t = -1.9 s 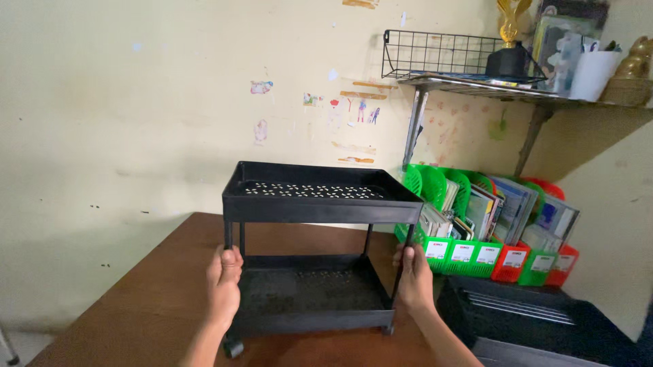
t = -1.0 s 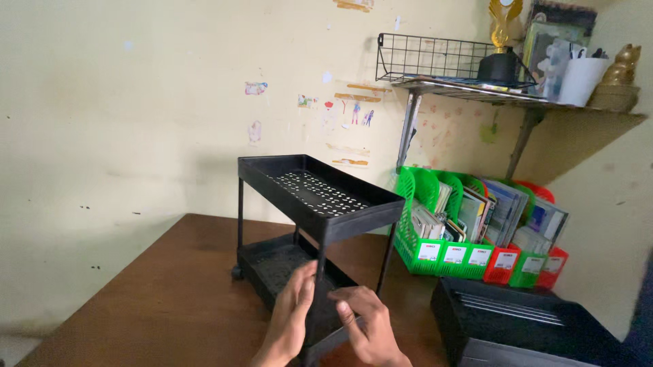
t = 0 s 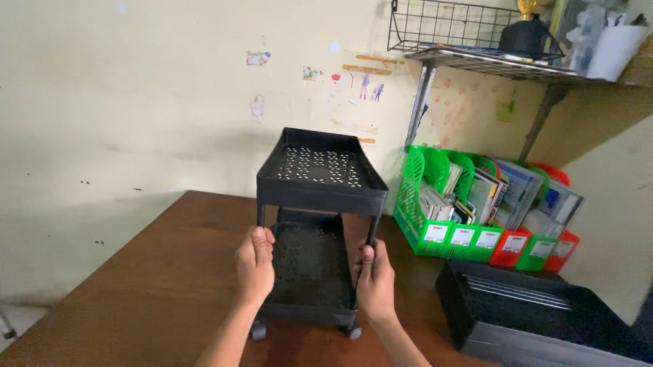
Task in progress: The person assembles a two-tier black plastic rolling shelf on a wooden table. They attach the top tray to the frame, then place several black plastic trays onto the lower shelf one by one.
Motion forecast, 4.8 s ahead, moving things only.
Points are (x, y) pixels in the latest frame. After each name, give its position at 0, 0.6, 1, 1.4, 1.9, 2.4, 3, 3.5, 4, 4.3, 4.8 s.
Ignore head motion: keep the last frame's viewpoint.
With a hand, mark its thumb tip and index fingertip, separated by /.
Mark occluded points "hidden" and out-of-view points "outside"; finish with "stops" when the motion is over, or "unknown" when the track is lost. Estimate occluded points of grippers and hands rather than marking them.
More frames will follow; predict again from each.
black two-tier rolling shelf: (318, 204) (339, 192) (349, 195) (341, 192) (341, 191) (339, 189) (307, 183) (313, 184) (303, 193) (288, 211) (299, 234)
left hand: (259, 230)/(273, 244) (282, 245)/(273, 234) (265, 239)/(264, 234) (254, 233)/(261, 229) (254, 235)/(259, 231) (255, 236)/(258, 233) (226, 230)/(231, 226) (225, 231)/(229, 229) (225, 242)/(230, 232) (229, 224)/(232, 221) (242, 236)/(240, 240)
right hand: (366, 245)/(358, 248) (356, 269)/(362, 240) (426, 250)/(435, 238) (427, 247)/(425, 241) (425, 249)/(422, 243) (425, 248)/(421, 243) (394, 240)/(389, 237) (391, 240)/(388, 237) (386, 241)/(383, 238) (386, 234)/(382, 230) (404, 226)/(386, 233)

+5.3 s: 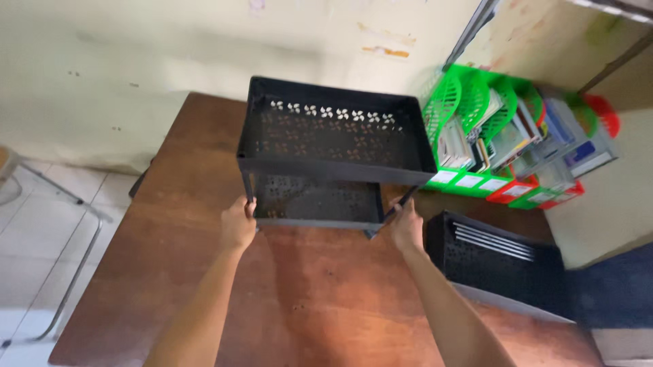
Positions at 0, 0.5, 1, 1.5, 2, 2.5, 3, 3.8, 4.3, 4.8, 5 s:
black two-tier rolling shelf: (331, 163) (333, 178) stops
black rod: (493, 248) (493, 248) (493, 248) (493, 248) (493, 248) (490, 266) (495, 261) (540, 238) (577, 227) (583, 241) (591, 235)
left hand: (252, 204)/(253, 202) (297, 225)/(293, 221) (464, 267)/(465, 259) (503, 264)/(502, 248) (479, 268)/(481, 242) (476, 265)/(479, 251) (476, 261)/(483, 249) (540, 226)/(530, 215) (565, 217)/(556, 211) outside outside
right hand: (399, 208)/(397, 203) (408, 231)/(418, 218) (503, 270)/(508, 258) (545, 276)/(548, 260) (536, 284)/(541, 260) (543, 281)/(546, 266) (549, 277)/(551, 268) (602, 267)/(606, 258) outside/(649, 249) (573, 253)/(560, 253) (584, 255)/(569, 253)

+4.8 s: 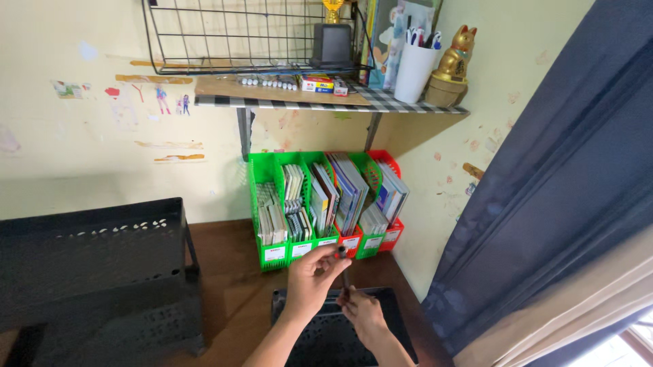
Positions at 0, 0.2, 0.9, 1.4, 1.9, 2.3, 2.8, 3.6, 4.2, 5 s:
black rod: (345, 277) (343, 270) (314, 230) (202, 235) (78, 262) (7, 275) (17, 255) (45, 230) (35, 231) hidden
left hand: (348, 264)/(344, 249) (337, 250)/(329, 231) (254, 251)/(253, 239) (124, 245)/(117, 233) outside outside outside outside (54, 256)/(54, 236) (264, 327)/(270, 300)
right hand: (354, 289)/(346, 292) (358, 288)/(350, 290) (379, 222)/(381, 210) (280, 233)/(286, 220) (173, 248)/(180, 233) (109, 256)/(115, 241) (109, 246)/(118, 234) (114, 235)/(119, 229) (87, 246)/(102, 238) (273, 315)/(271, 291)

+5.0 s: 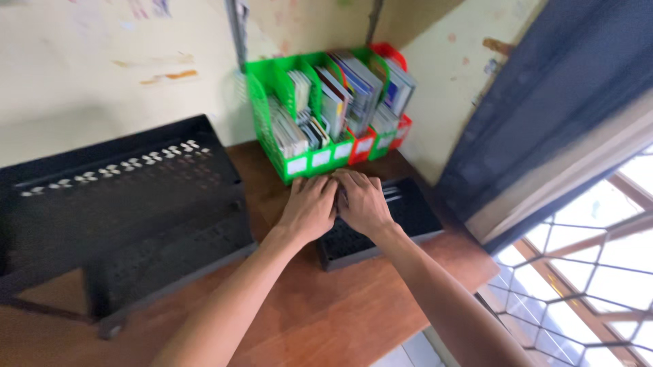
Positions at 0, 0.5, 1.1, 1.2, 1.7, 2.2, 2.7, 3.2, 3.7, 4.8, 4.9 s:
black rod: (366, 205) (366, 205) (366, 205) (367, 210) (370, 220) (371, 202) (377, 175) (385, 160) (334, 147) (364, 111) (369, 109)
left hand: (332, 208)/(333, 185) (367, 221)/(364, 207) (352, 229)/(349, 209) (349, 229)/(349, 213) (348, 221)/(345, 216) (344, 204)/(342, 200) (344, 180)/(340, 171) (420, 144)/(413, 128) (320, 97)/(305, 89) (345, 141)/(336, 117) (342, 118)/(321, 82)
right hand: (340, 196)/(335, 175) (382, 215)/(383, 201) (391, 219)/(386, 201) (392, 219)/(386, 202) (398, 217)/(396, 211) (403, 201)/(402, 194) (422, 175)/(420, 166) (380, 187)/(369, 174) (369, 189)/(362, 193) (374, 141)/(376, 119) (387, 138)/(388, 115)

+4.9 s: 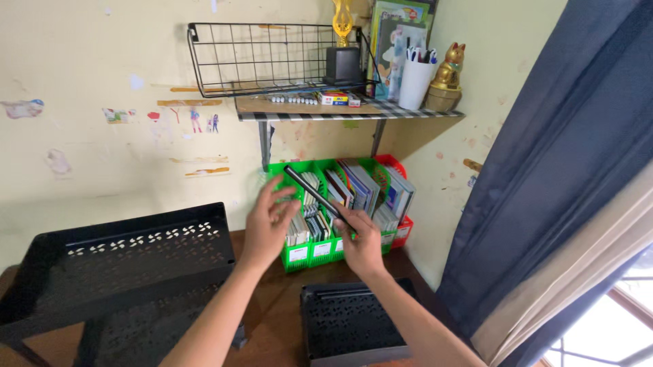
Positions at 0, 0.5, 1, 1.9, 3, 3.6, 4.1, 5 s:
black rod: (320, 200) (319, 202) (269, 208) (150, 244) (160, 240) stops
left hand: (296, 205)/(283, 179) (281, 208)/(277, 198) (206, 216)/(203, 209) (48, 266)/(49, 258) (86, 258)/(86, 242) (164, 252)/(157, 232) (291, 272)/(288, 250) (350, 326)/(345, 300)
right hand: (335, 223)/(335, 205) (358, 205)/(362, 195) (316, 207)/(312, 195) (187, 239)/(186, 230) (178, 234)/(179, 223) (180, 244)/(179, 232) (298, 263)/(295, 246) (386, 320)/(383, 299)

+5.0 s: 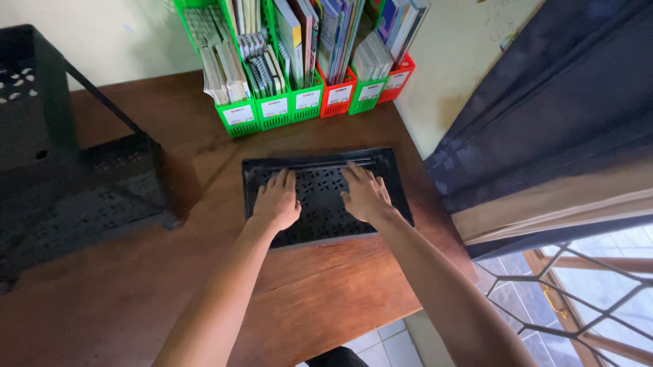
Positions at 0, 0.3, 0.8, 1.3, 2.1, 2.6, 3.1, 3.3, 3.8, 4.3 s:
black rod: (322, 168) (325, 168) (326, 191) (326, 168) (326, 154) (323, 138) (330, 149) (323, 166) (330, 172) (334, 145)
left hand: (296, 203)/(290, 170) (291, 200)/(290, 167) (278, 201)/(283, 187) (297, 163)/(297, 154) (352, 115)/(352, 87) (247, 100)/(229, 64) (262, 167)/(234, 139) (250, 179)/(230, 153) (261, 200)/(250, 178) (308, 191)/(299, 171)
right hand: (344, 196)/(344, 169) (354, 193)/(352, 166) (372, 190)/(366, 177) (369, 196)/(361, 177) (323, 192)/(311, 189) (396, 174)/(386, 168) (411, 169)/(419, 143) (405, 182)/(412, 156) (381, 181)/(403, 154) (335, 184)/(341, 153)

